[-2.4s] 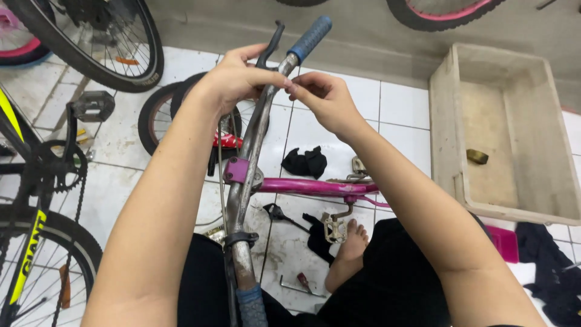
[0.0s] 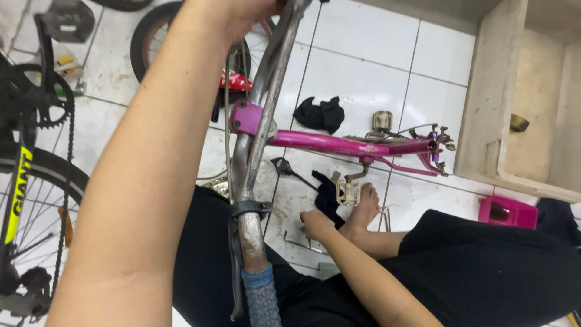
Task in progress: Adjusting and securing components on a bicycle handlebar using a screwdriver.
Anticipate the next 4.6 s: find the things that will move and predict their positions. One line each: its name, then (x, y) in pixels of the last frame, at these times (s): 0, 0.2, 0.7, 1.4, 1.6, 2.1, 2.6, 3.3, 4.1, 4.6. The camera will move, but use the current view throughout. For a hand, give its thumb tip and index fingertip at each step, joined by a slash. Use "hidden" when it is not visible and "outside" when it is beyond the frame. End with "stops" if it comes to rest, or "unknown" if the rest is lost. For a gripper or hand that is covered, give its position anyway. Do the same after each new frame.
stubby red-handled screwdriver: hidden (326, 208) (386, 38) (378, 20) (374, 19) (371, 14) (369, 4) (359, 5) outside (363, 0)
left hand: outside/(320, 7) (318, 13)/outside (318, 13)/outside (327, 12)/outside (328, 13)/outside (331, 15)/outside (329, 13)/outside (334, 5)/outside (334, 8)/outside (332, 11)/outside
right hand: (306, 230)/(305, 223) (322, 220)/(327, 210) (379, 70)/(398, 63) (373, 55)/(390, 47) (368, 54)/(386, 46) (366, 52)/(383, 44) (360, 43)/(365, 27) (354, 36)/(358, 25) (353, 23)/(359, 13) (352, 28)/(362, 15)

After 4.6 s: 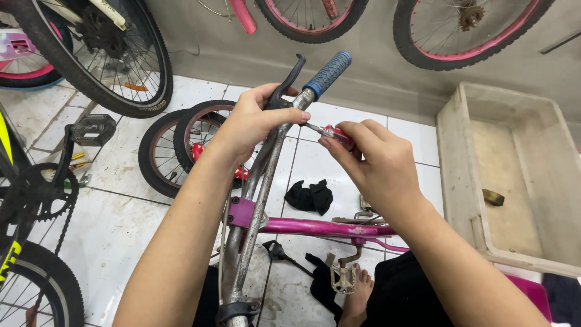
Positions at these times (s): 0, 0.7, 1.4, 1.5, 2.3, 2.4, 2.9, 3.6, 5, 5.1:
right hand: (328, 137)/(335, 127) (328, 137)/(333, 130) (335, 147)/(334, 131) (335, 143)/(336, 134) (333, 130)/(333, 128) (335, 130)/(335, 122) (329, 139)/(337, 138) (332, 131)/(335, 126) (321, 142)/(330, 121) (321, 144)/(329, 127)

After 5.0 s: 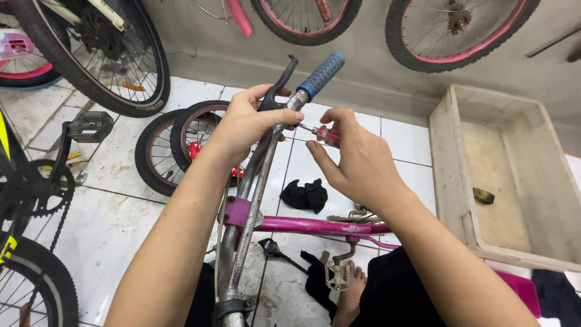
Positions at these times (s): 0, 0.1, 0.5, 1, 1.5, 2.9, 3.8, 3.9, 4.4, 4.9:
stubby red-handled screwdriver: (325, 134) (322, 137) (321, 139) (334, 121) (317, 134) (327, 116) (323, 128) (325, 116) (325, 97) (320, 98)
black brake lever: (276, 89) (275, 88) (277, 91) (275, 88) (276, 88) (279, 85) (287, 90) (287, 88) (280, 101) (280, 110)
left hand: (300, 118)/(291, 94) (299, 118)/(291, 94) (301, 120)/(293, 97) (292, 114)/(289, 98) (292, 109)/(292, 99) (275, 95)/(288, 90) (277, 137)/(281, 96) (276, 133)/(282, 97) (274, 130)/(280, 87) (289, 125)/(277, 105)
right hand: (315, 140)/(323, 119) (315, 141)/(323, 124) (326, 119)/(317, 147) (313, 135)/(314, 119) (295, 127)/(295, 116) (302, 124)/(306, 123) (298, 123)/(299, 121) (301, 115)/(299, 116) (297, 98)/(299, 106) (291, 98)/(296, 107)

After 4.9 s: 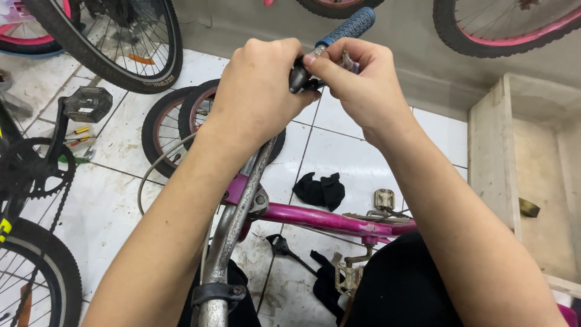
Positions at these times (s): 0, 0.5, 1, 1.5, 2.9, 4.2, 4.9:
stubby red-handled screwdriver: (349, 64) (360, 90) (348, 100) (337, 107) (318, 90) (327, 94) (324, 93)
black brake lever: (300, 77) (305, 84) (302, 84) (305, 67) (277, 78) (261, 77) (258, 79)
left hand: (308, 97)/(296, 71) (299, 93)/(288, 82) (300, 97)/(285, 86) (308, 85)/(303, 74) (289, 88)/(291, 61) (273, 94)/(265, 92) (295, 103)/(272, 106)
right hand: (313, 62)/(318, 74) (336, 92)/(333, 83) (319, 100)/(315, 95) (309, 110)/(308, 108) (299, 90)/(292, 93) (304, 93)/(295, 97) (307, 92)/(296, 100)

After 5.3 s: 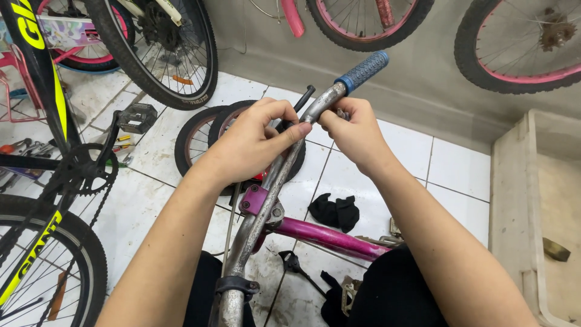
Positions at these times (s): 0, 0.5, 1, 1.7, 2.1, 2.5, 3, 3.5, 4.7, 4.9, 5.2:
stubby red-handled screwdriver: (342, 114) (341, 112) (339, 117) (338, 139) (336, 139) (344, 142) (347, 138) (343, 139) (347, 132) (345, 130) (347, 127)
black brake lever: (296, 107) (301, 106) (299, 104) (300, 112) (300, 108) (301, 106) (304, 105) (296, 120) (315, 96) (324, 101) (323, 103)
left hand: (306, 127)/(298, 134) (303, 124)/(299, 132) (314, 127)/(307, 132) (312, 129)/(304, 126) (315, 137)/(305, 132) (317, 145)/(305, 119) (319, 152)/(312, 137) (309, 139)/(303, 132) (272, 61)/(284, 85) (277, 70)/(287, 93) (277, 70)/(285, 98)
right hand: (322, 114)/(316, 122) (323, 113)/(314, 120) (320, 126)/(312, 135) (312, 144)/(306, 145) (310, 136)/(307, 144) (321, 128)/(311, 143) (319, 136)/(313, 145) (318, 136)/(308, 142) (331, 110)/(312, 103) (333, 105)/(313, 110) (334, 103)/(316, 115)

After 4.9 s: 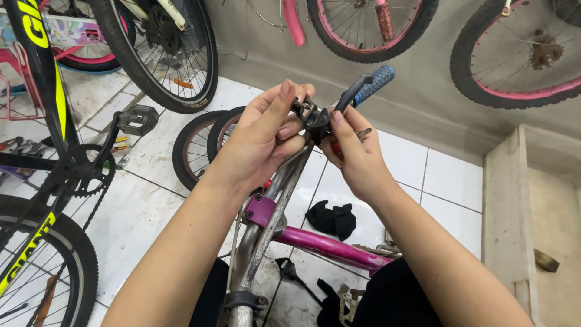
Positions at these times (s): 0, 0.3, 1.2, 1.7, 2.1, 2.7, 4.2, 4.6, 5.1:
stubby red-handled screwdriver: (350, 141) (352, 138) (355, 138) (358, 134) (361, 132) (365, 132) (362, 136) (362, 133) (369, 128)
black brake lever: (331, 113) (331, 114) (331, 118) (334, 116) (337, 113) (338, 117) (332, 118) (328, 120) (286, 79)
left hand: (288, 81)/(296, 104) (288, 82)/(295, 109) (290, 94)/(308, 107) (285, 92)/(305, 104) (293, 102)/(309, 113) (291, 102)/(303, 111) (310, 103)/(318, 89) (320, 114)/(319, 64) (272, 83)/(267, 39)
right hand: (339, 116)/(319, 120) (340, 115)/(322, 125) (342, 112)/(330, 127) (344, 107)/(333, 121) (347, 106)/(337, 120) (344, 110)/(339, 126) (336, 113)/(330, 136) (341, 110)/(329, 129) (348, 106)/(336, 129)

